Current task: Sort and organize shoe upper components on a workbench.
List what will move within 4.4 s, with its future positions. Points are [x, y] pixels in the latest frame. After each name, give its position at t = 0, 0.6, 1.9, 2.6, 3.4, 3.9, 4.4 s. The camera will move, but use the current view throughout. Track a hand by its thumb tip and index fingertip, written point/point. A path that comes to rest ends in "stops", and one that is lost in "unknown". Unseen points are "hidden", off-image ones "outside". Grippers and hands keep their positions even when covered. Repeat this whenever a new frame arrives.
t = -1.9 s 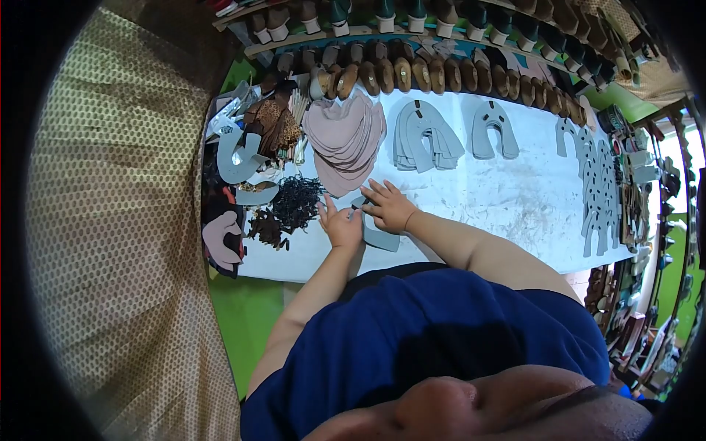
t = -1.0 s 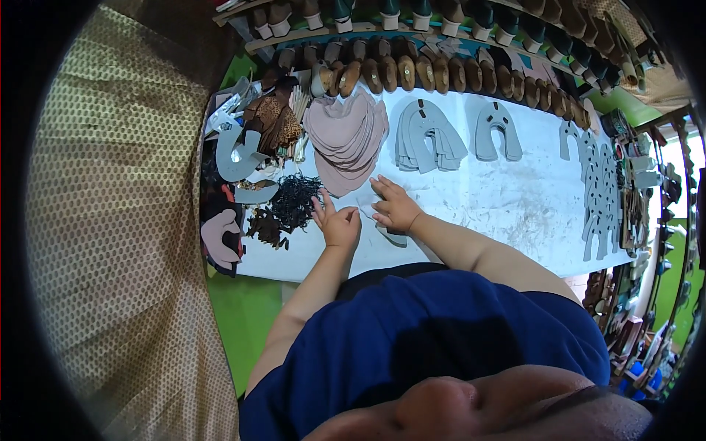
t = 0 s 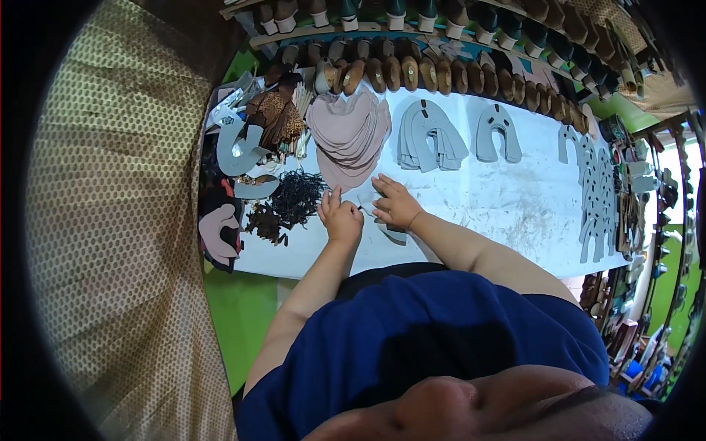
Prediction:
thin black strip: hidden hidden hidden [310, 200] [354, 209] [371, 214] [370, 215]
left hand: [354, 209]/[352, 210] [347, 211]/[343, 203] [286, 252]/[254, 237] [292, 264]/[263, 233] unknown
right hand: [375, 214]/[378, 206] [380, 203]/[375, 183] [381, 201]/[379, 183] [319, 210]/[313, 200] [358, 216]/[359, 213] [374, 221]/[376, 221] [371, 222]/[375, 222]

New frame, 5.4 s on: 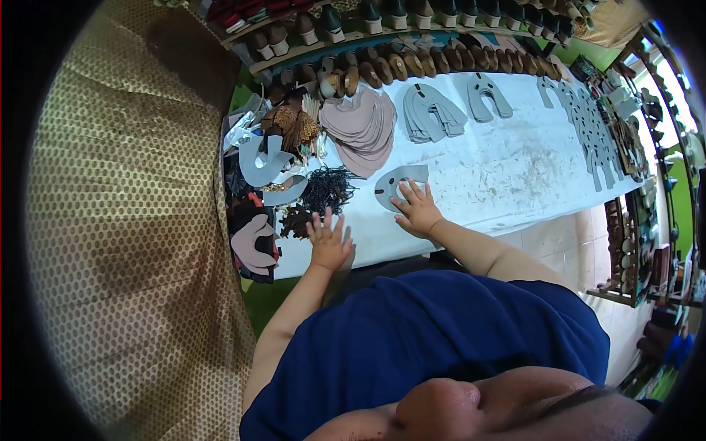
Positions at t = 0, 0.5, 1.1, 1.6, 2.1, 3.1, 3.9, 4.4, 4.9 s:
thin black strip: [395, 198] [394, 200] [391, 201] [395, 208] [388, 201] [390, 212] [390, 212] [390, 214] [392, 197]
left hand: [350, 239]/[338, 214] [389, 208]/[378, 195] [390, 205]/[387, 201] [387, 211]/[385, 196] [388, 204]/[384, 200] [387, 202]/[386, 199] [382, 200]/[382, 199] [382, 202]/[380, 193] [381, 197]/[372, 191]
right hand: [397, 218]/[393, 199] [397, 219]/[394, 201] [395, 222]/[395, 199] [397, 220]/[396, 204] [397, 218]/[394, 201] [399, 216]/[402, 210] [402, 214]/[402, 209] [401, 213]/[399, 202] [403, 213]/[405, 183]

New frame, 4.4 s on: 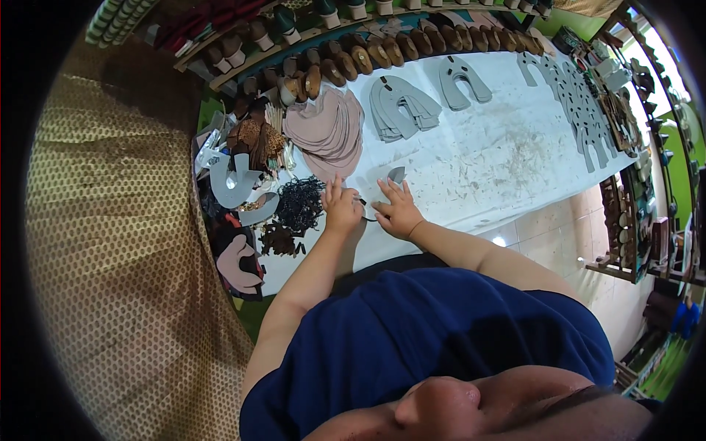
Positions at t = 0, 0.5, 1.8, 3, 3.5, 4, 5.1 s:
thin black strip: [368, 219] [368, 204] stops
left hand: [360, 206]/[356, 197] [358, 201]/[348, 195] [358, 217]/[342, 193] [311, 266]/[276, 254] [312, 267]/[276, 255] [337, 259]/[298, 255] [381, 213]/[354, 191]
right hand: [379, 217]/[377, 206] [381, 217]/[379, 186] [383, 226]/[371, 202] unknown

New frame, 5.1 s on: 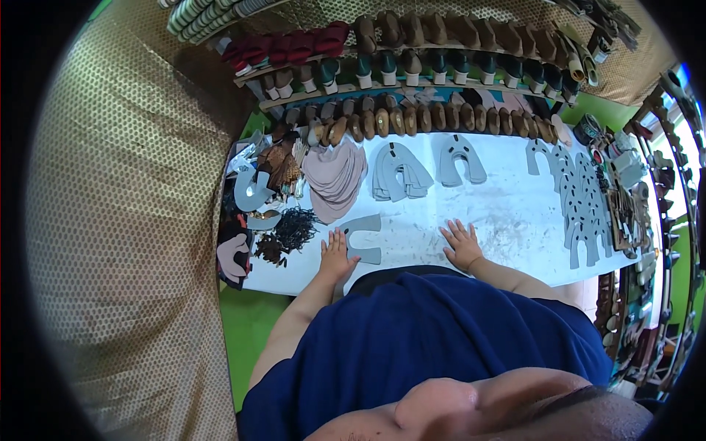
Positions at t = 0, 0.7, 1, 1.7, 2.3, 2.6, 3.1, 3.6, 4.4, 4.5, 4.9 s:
grey U-shaped shoe upper: [351, 235] [343, 237] [343, 237] [348, 234] [351, 232] [349, 233] [351, 234] [353, 233] [355, 236] [355, 236] [368, 237]
left hand: [358, 257]/[342, 232] [346, 258]/[329, 235] [306, 273]/[281, 260] [312, 282]/[287, 259] [311, 281]/[289, 259] unknown

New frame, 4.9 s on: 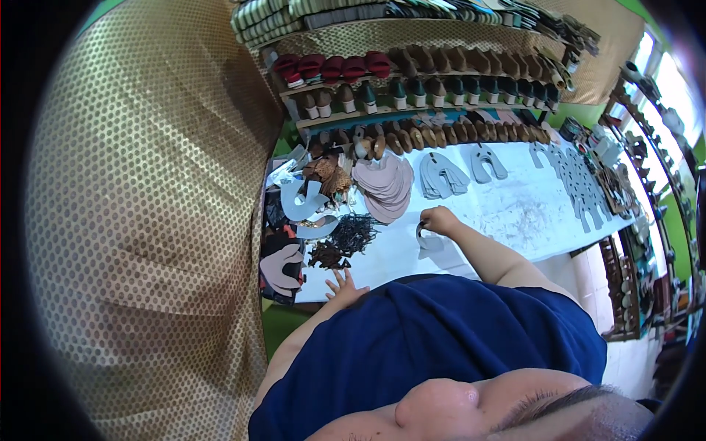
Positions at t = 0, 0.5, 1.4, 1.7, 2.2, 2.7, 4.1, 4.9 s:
grey U-shaped shoe upper: [426, 232] [472, 206] [486, 167] [479, 159] stops
left hand: [371, 290]/[345, 269] [372, 257]/[340, 240] [421, 261]/[391, 237] unknown
right hand: [425, 227]/[423, 221] [481, 206]/[481, 201] [487, 167]/[486, 164] [479, 155]/[478, 153] [471, 163]/[470, 149] [466, 172]/[467, 160] [467, 171]/[469, 158] [466, 168]/[468, 153]

